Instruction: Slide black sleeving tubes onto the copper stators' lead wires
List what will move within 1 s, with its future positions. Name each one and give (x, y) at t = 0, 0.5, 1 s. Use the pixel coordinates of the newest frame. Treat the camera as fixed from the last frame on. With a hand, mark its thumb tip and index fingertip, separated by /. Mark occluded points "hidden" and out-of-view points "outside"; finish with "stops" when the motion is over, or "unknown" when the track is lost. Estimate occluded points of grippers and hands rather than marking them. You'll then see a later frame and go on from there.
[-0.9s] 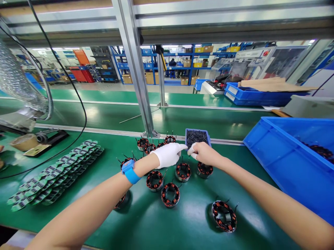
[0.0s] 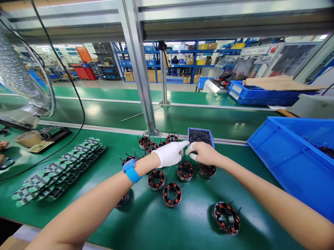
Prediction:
black sleeving tube: (186, 155) (183, 154) (191, 160)
left hand: (179, 156)/(191, 146) (178, 156)/(190, 145) (178, 162)/(190, 148)
right hand: (193, 156)/(187, 157) (185, 159)/(186, 159) (221, 158)/(219, 153)

